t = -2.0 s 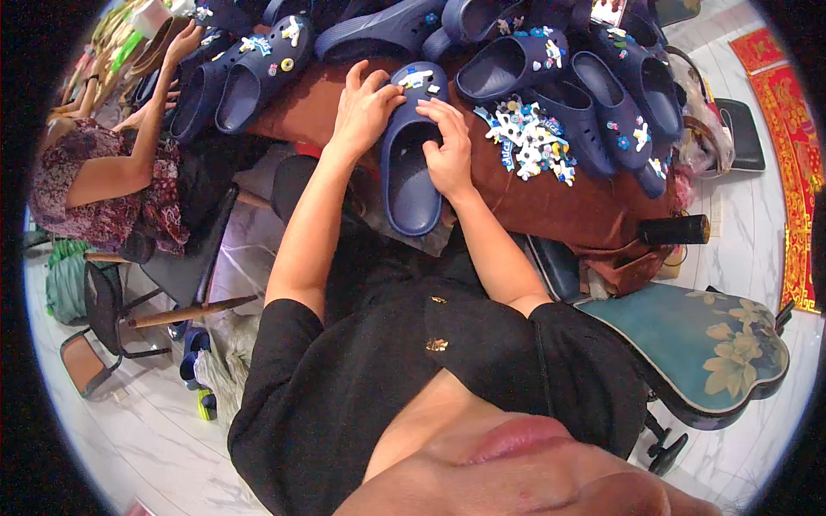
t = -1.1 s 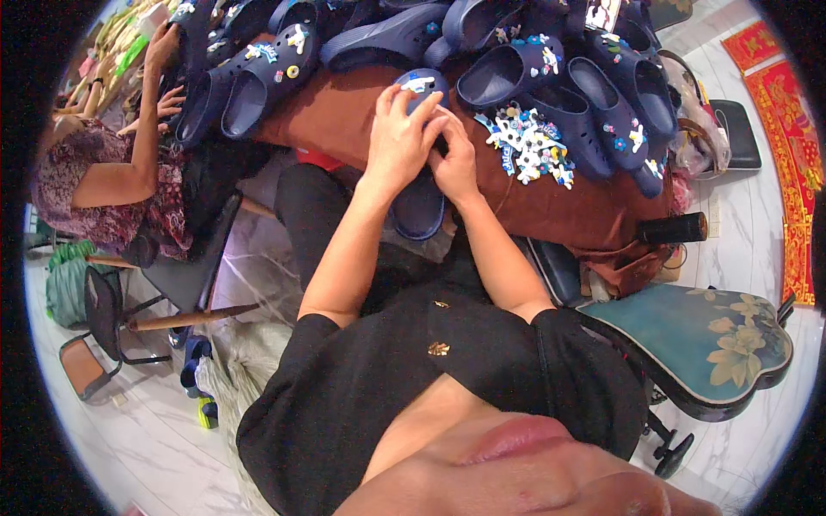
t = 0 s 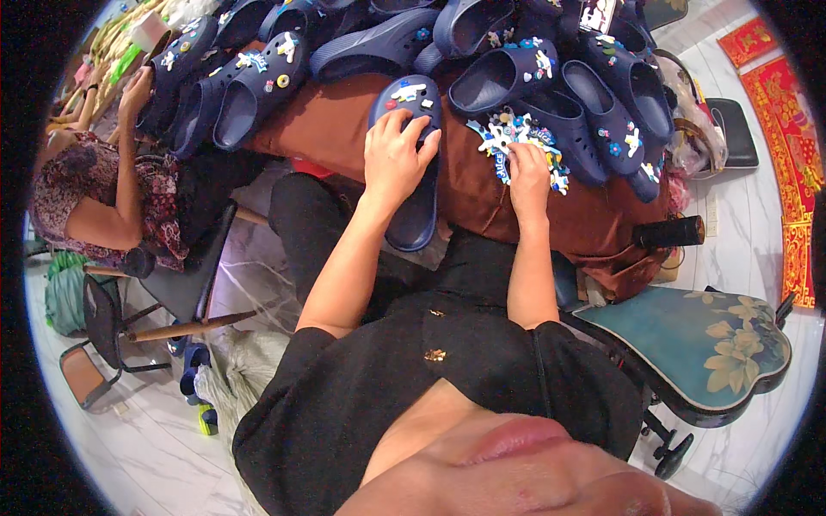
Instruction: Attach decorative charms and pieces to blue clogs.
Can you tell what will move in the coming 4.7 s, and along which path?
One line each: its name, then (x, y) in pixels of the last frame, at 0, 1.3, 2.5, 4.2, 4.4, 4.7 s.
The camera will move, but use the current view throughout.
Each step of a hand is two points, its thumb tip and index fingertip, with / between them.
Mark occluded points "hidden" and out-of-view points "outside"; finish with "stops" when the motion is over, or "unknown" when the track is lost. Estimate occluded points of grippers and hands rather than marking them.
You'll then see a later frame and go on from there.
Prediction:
right hand: (513, 156)/(511, 147) (518, 155)/(521, 143) (530, 136)/(533, 131) (554, 172)/(559, 163) (546, 184)/(554, 176) (547, 182)/(553, 179)

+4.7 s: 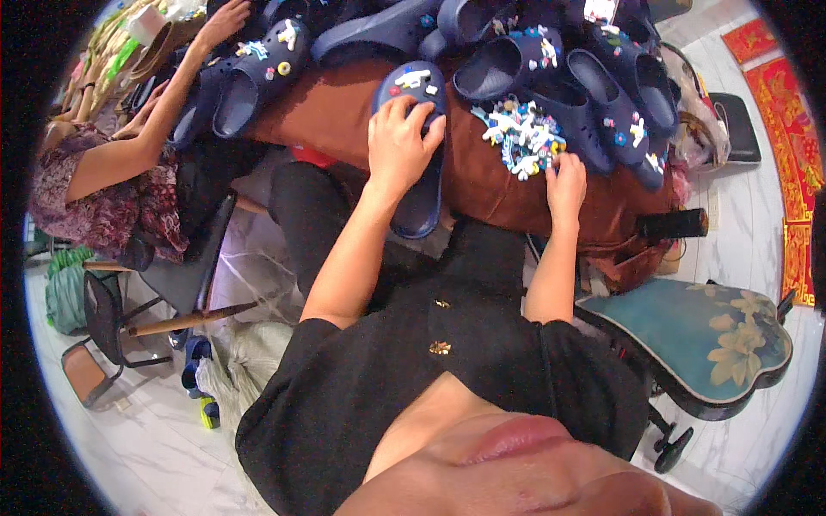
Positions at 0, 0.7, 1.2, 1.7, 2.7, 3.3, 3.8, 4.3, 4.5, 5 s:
blue flower charm: hidden hidden hidden hidden (511, 135) (435, 106) stops
right hand: (551, 170)/(557, 168) (553, 166)/(558, 159) (567, 159)/(574, 158) (550, 172)/(554, 165) (510, 141)/(514, 134) (447, 113)/(446, 101) (451, 125)/(447, 110) (454, 130)/(440, 112) stops

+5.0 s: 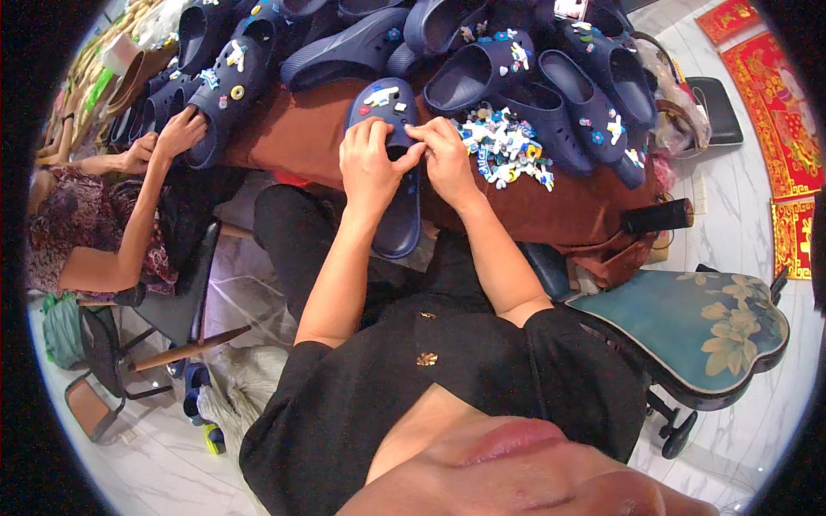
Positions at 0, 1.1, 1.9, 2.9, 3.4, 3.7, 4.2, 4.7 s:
left hand: (416, 146)/(389, 130) (418, 146)/(391, 130) (414, 144)/(389, 130) (418, 147)/(391, 131) (419, 137)/(394, 124) (422, 125)/(399, 112) stops
right hand: (426, 145)/(410, 129) (431, 146)/(417, 127) (426, 148)/(415, 132) (511, 162)/(510, 144) (546, 162)/(547, 149) (556, 169)/(560, 158) (546, 183)/(550, 166) (547, 175)/(554, 165)

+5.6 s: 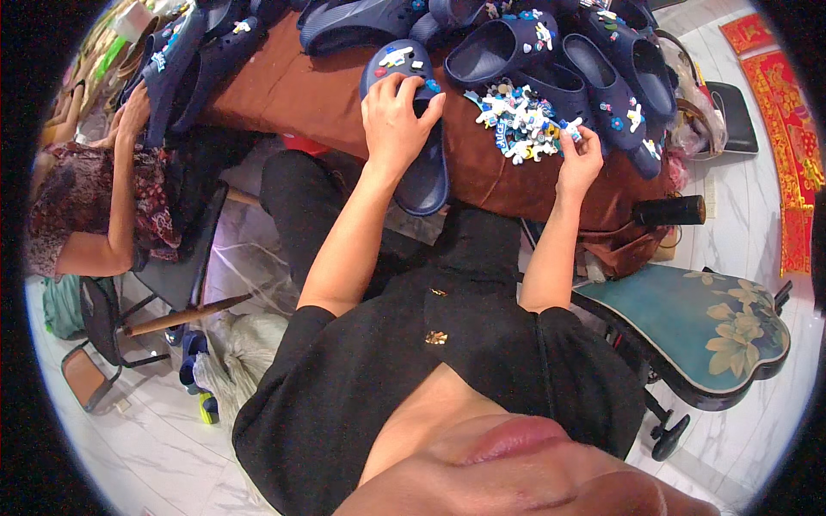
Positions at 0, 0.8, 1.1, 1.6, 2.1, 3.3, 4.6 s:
white and blue cartoon charm: (572, 129) (576, 143) (566, 137) (547, 145) hidden hidden hidden
small white and yellow charm: hidden hidden hidden hidden (525, 126) (360, 122) (378, 88)
left hand: (440, 98)/(420, 83) (404, 83)/(384, 57) (345, 100)/(329, 85) (322, 130)/(317, 118) (354, 130)/(355, 121) (363, 128)/(357, 122) (373, 99)/(373, 89)
right hand: (563, 132)/(573, 127) (573, 148)/(581, 139) (565, 144)/(572, 133) (553, 152)/(561, 153) (526, 129)/(533, 129) (417, 127)/(416, 88) (425, 131)/(418, 92)

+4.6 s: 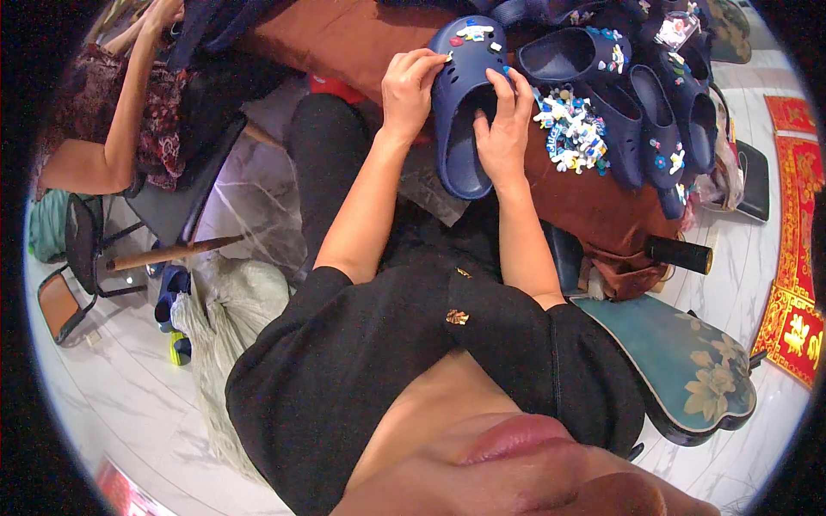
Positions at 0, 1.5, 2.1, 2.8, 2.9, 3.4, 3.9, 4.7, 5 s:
left hand: (439, 66)/(443, 56) (435, 76)/(449, 63) (425, 86)/(448, 64) (420, 98)/(444, 64) stops
right hand: (484, 114)/(492, 74) (481, 114)/(492, 73) (482, 115)/(493, 73) (483, 119)/(504, 73) (498, 120)/(528, 84) (597, 153)/(610, 141) (588, 163)/(601, 154) (589, 167)/(598, 158) (604, 170)/(611, 163)

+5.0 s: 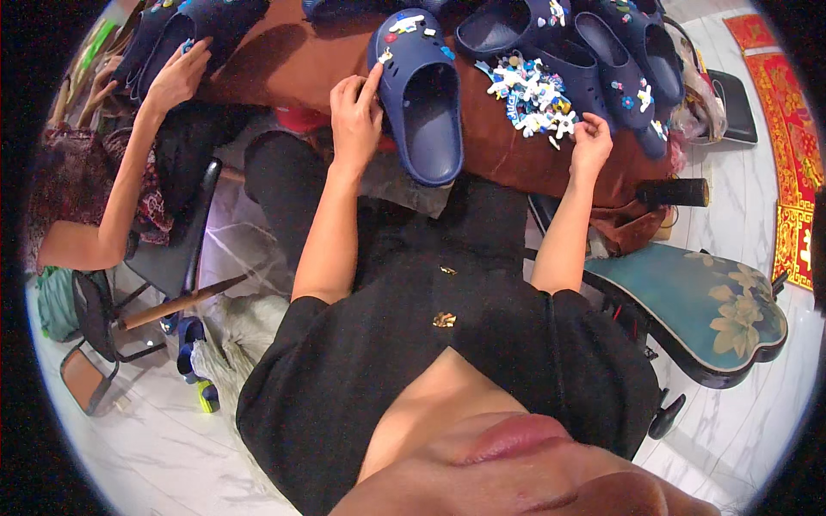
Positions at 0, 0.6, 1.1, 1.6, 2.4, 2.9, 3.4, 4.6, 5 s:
yellow ring charm: hidden hidden (565, 109) (582, 111) (424, 90) (383, 80) (387, 65) (402, 74) (404, 75)
left hand: (374, 105)/(383, 66) (371, 101)/(383, 66) (371, 102)/(382, 65) (373, 101)/(384, 66) (414, 105)/(412, 84) (385, 88)/(379, 73) (390, 72)/(384, 64) (403, 86)/(399, 74) (417, 91)/(403, 75)
right hand: (575, 126)/(581, 118) (588, 132)/(594, 124) (565, 113)/(571, 108) (582, 113)/(587, 112) (424, 96)/(428, 91) (439, 85)/(442, 54) (440, 94)/(440, 53) unknown

